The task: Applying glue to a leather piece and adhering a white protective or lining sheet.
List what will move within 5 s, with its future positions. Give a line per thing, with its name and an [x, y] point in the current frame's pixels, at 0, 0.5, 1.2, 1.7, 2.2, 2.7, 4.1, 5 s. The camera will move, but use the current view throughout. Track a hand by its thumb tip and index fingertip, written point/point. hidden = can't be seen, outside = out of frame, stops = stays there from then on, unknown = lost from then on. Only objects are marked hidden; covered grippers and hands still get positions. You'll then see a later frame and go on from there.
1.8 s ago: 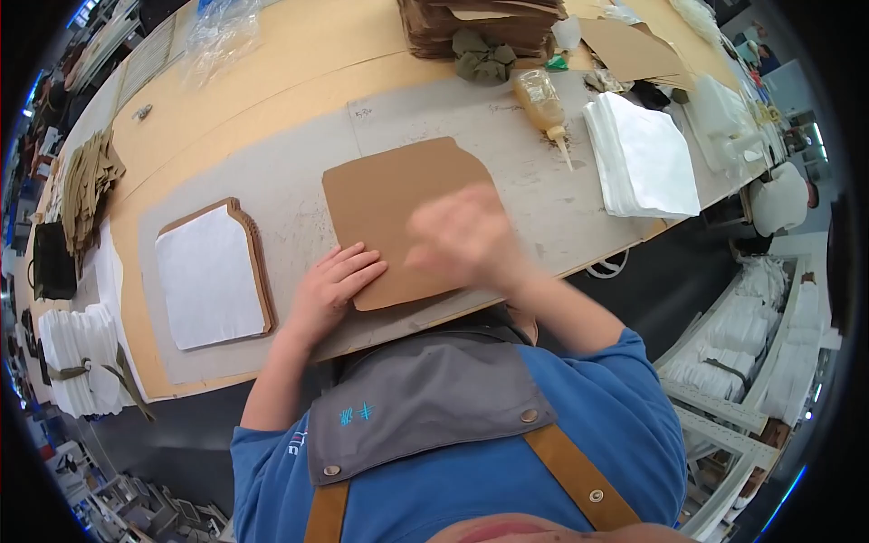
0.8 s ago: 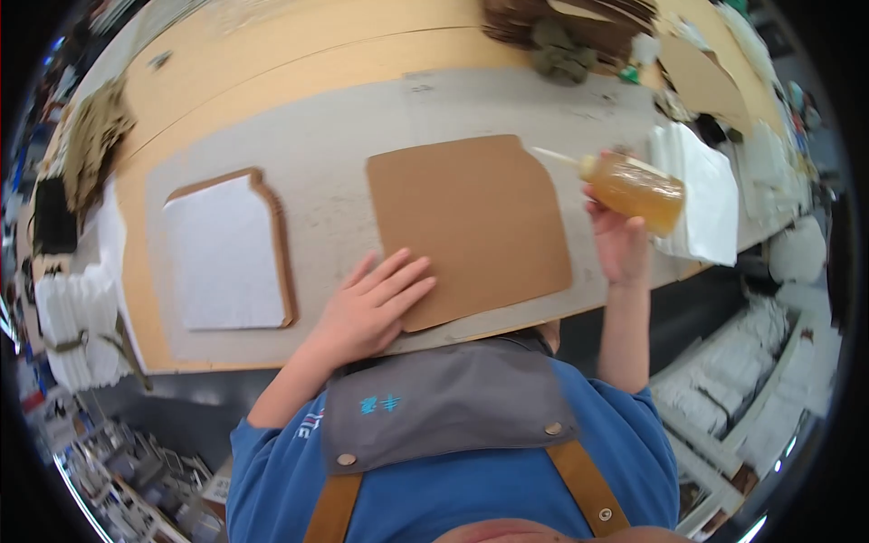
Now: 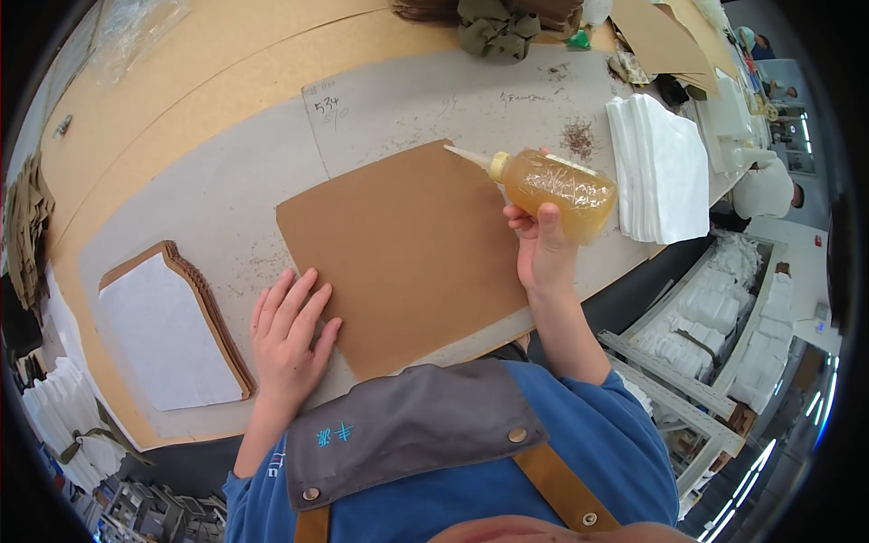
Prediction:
amber glue squeeze bottle: [554, 189] [570, 197] [549, 191] [503, 198] [425, 209] [355, 272] [352, 189] [359, 241]
left hand: [329, 321]/[324, 289] [329, 323]/[324, 290] [329, 325]/[324, 291] [333, 324]/[328, 291] [338, 322]/[332, 290] [339, 323]/[334, 291] [302, 374]/[300, 363] [301, 375]/[300, 364]
right hand: [552, 204]/[539, 155] [567, 237]/[551, 164] [549, 206]/[542, 157] [504, 216]/[499, 156] [424, 239]/[430, 158] [350, 315]/[350, 204] [369, 217]/[365, 134] [386, 279]/[362, 174]

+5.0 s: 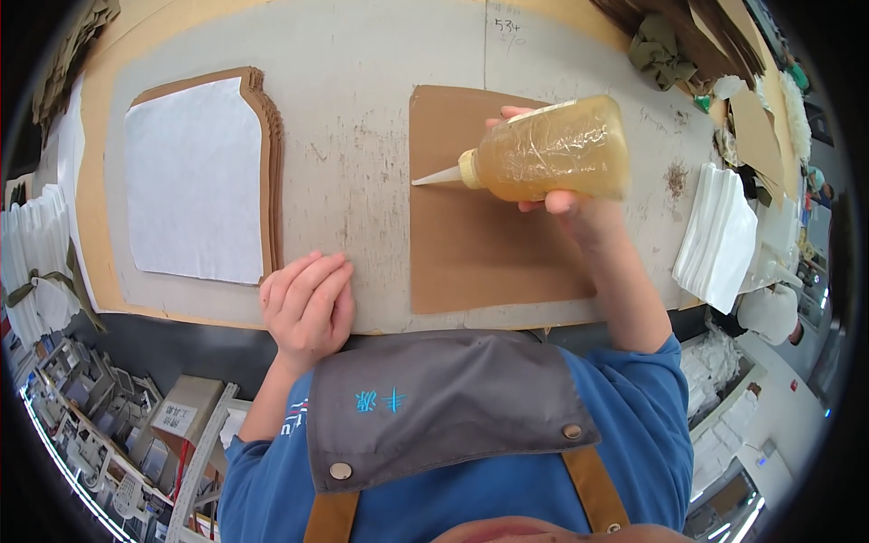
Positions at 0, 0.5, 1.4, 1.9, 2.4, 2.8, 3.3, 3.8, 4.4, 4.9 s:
amber glue squeeze bottle: [546, 153] [532, 239] [690, 197] [693, 166] [687, 168] [695, 183] [696, 191] [693, 212] [687, 236] [676, 280]
left hand: [337, 280]/[346, 267] [332, 272]/[344, 261] [418, 282]/[425, 282] [365, 306]/[372, 289] [352, 295]/[366, 281] [349, 294]/[367, 281] [347, 292]/[365, 280] [347, 291]/[364, 279] [346, 286]/[365, 276] [374, 289]/[373, 251]
right hand: [548, 204]/[521, 102] [540, 304]/[490, 180] [722, 233]/[667, 153] [691, 184]/[685, 133] [692, 201]/[666, 123] [699, 222]/[671, 131] [702, 227]/[667, 141] [699, 254]/[662, 164] [688, 277]/[656, 188] [670, 333]/[666, 240]

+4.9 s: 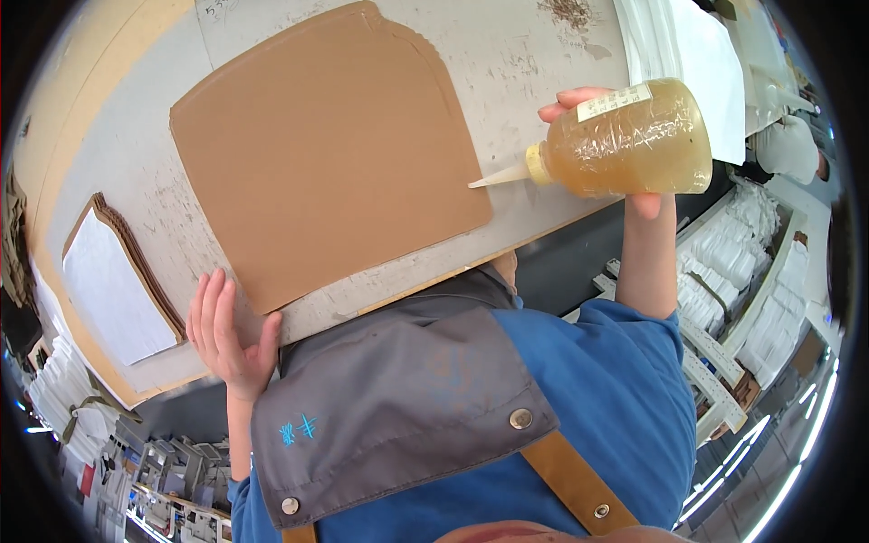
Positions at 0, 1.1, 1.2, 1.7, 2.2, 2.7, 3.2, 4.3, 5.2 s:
amber glue squeeze bottle: [622, 143] [617, 261] [615, 262] [548, 282] [441, 328] [409, 376] [554, 297] outside outside
left hand: [264, 307]/[229, 281] [247, 304]/[233, 280] [240, 305]/[229, 281] [237, 308]/[236, 289] [257, 307]/[261, 299] [268, 314]/[280, 301] [299, 319]/[274, 300] [247, 257]/[252, 242] [236, 293]/[239, 281]
right hand: [646, 230]/[578, 90] [617, 310]/[607, 194] [613, 310]/[606, 193] [550, 335]/[529, 200] [448, 388]/[421, 238] [391, 395]/[372, 308] [552, 351]/[538, 202] outside outside

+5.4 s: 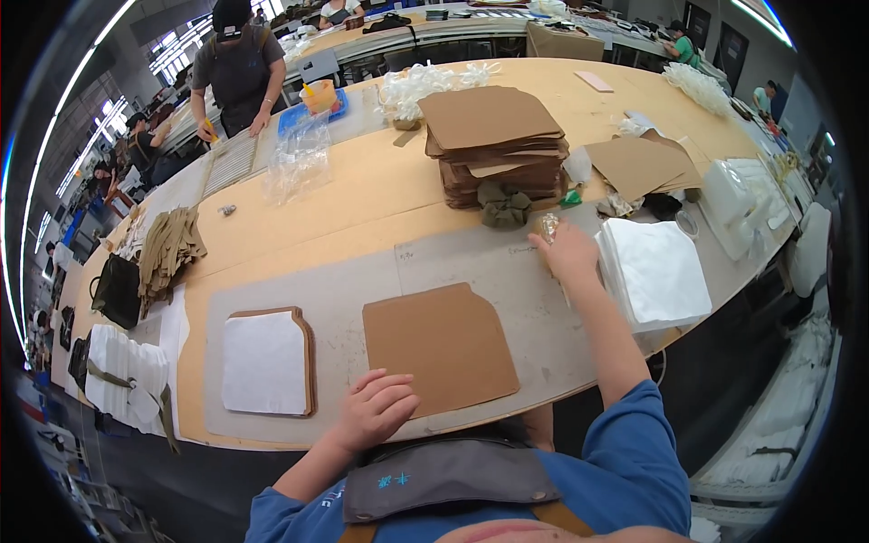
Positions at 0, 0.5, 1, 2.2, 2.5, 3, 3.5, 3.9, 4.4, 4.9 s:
white lining sheet: [659, 270] [659, 270] [658, 272] [652, 284] [649, 281] [639, 274] [648, 258] [737, 170] [637, 306] [627, 245]
left hand: [410, 400]/[415, 397] [485, 418]/[487, 411] [553, 428]/[559, 412] [640, 271]/[639, 262] [621, 245]/[616, 241] [611, 234]/[598, 226] [639, 290]/[647, 279] [642, 285]/[649, 270] [596, 252]/[606, 285] [627, 238]/[635, 219]
right hand: [537, 241]/[565, 228] [641, 301]/[646, 300] [652, 326]/[653, 314] [688, 307]/[692, 289] [700, 261]/[698, 255] [676, 232]/[690, 208] [665, 223]/[660, 224] [740, 184]/[738, 176] [620, 338]/[626, 312] [687, 295]/[710, 258]

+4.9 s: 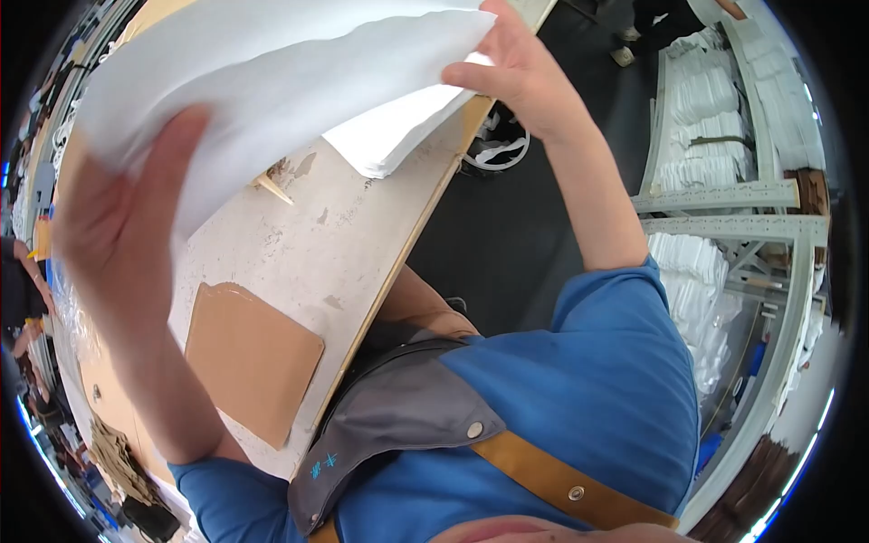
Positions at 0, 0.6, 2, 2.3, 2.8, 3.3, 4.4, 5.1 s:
white lining sheet: [278, 84] [144, 370] [81, 355] [94, 348] [114, 410] [132, 430] [136, 425] [142, 427]
left hand: [184, 140]/[172, 99] [106, 433]/[81, 419] unknown
right hand: [429, 65]/outside [481, 182]/[488, 172] [445, 225]/[443, 221] [440, 228]/[447, 220] [440, 231]/[440, 217] [447, 198]/[456, 185] outside outside

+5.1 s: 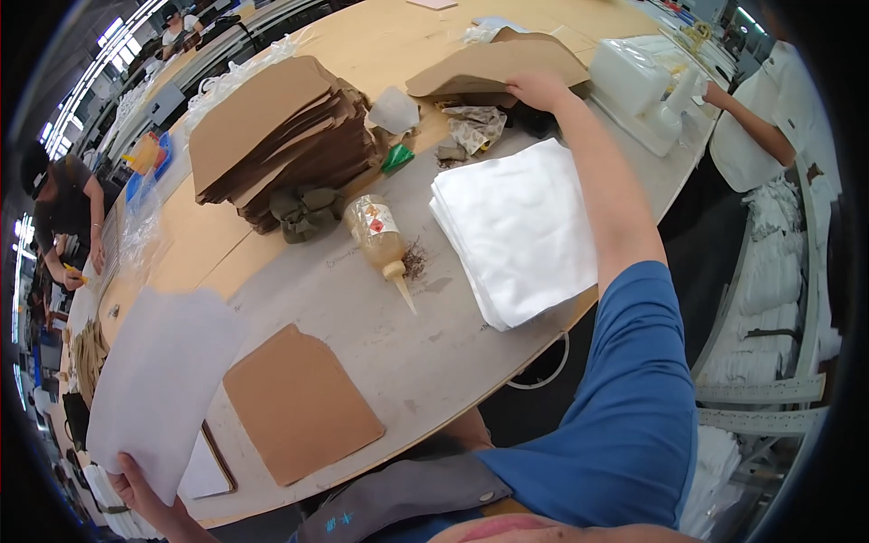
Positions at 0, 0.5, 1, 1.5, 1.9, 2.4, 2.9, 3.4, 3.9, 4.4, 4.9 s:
white lining sheet: [160, 384] [160, 385] [161, 391] [165, 387] [164, 386] [162, 384] [156, 378] [151, 355] [135, 325] [249, 295] [206, 285]
tan cardboard sheet: [492, 68] [490, 62] [481, 78] [476, 83] [476, 82] [525, 16] [669, 84] [705, 303] [548, 343] [508, 345] [512, 344]
bunch of tan cardboard sheets: [530, 62] [522, 63] [527, 64] [510, 50] [510, 50] [510, 50] [510, 50] [510, 50] hidden hidden hidden
left hand: [116, 451]/[114, 434] [116, 450]/[117, 435] [120, 453]/[119, 436] [127, 456]/[121, 440] [124, 452]/[122, 437] [123, 451]/[123, 435] [118, 443]/[118, 427] [104, 422]/[103, 405] [81, 428]/[72, 401] [306, 165]/[238, 153] [233, 184]/[179, 168]
right hand: [505, 88]/[508, 86] [509, 72]/[513, 69] [514, 87]/[509, 79] [529, 98]/[512, 86] [515, 95]/[504, 90] [556, 19]/[555, 25] [723, 119]/[714, 107] [686, 347]/[683, 333] [540, 371]/[540, 354] [496, 363]/[493, 365] [502, 364]/[502, 359]

